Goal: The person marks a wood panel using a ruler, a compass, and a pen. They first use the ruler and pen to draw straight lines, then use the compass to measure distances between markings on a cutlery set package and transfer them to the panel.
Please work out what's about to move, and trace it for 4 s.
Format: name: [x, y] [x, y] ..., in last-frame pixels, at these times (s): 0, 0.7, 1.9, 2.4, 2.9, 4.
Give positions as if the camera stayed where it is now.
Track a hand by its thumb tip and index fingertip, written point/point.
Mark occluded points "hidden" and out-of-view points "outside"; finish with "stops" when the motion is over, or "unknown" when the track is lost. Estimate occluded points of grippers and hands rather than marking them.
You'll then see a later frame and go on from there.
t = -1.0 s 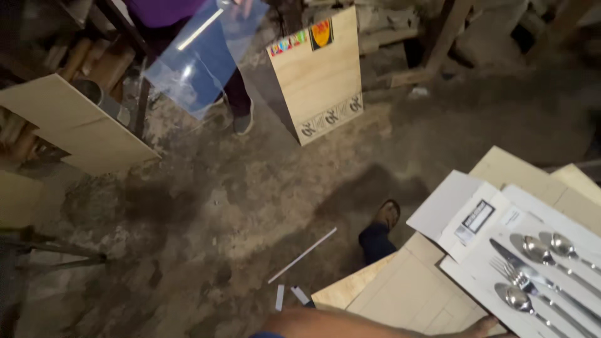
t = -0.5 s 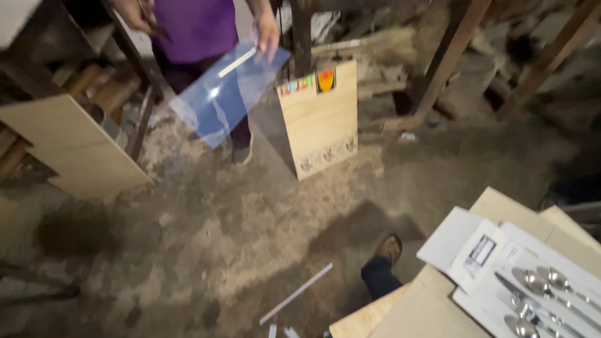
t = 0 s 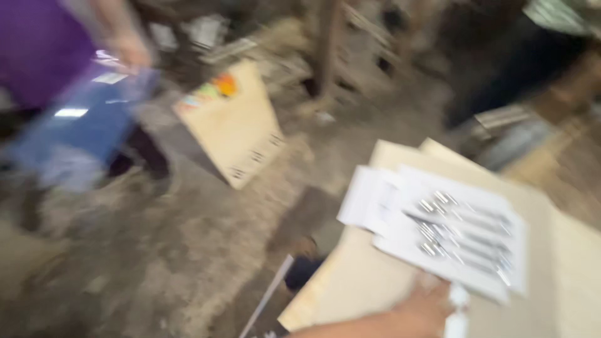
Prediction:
white cutlery set package: [441, 228] [488, 267] [494, 274] [469, 251] [470, 254] [480, 231]
metal divider compass: hidden outside outside outside outside [523, 201]
left hand: outside/[459, 317] [438, 331]/[453, 309] [422, 337]/[441, 330] outside [409, 334]/[415, 321] outside/[446, 307]

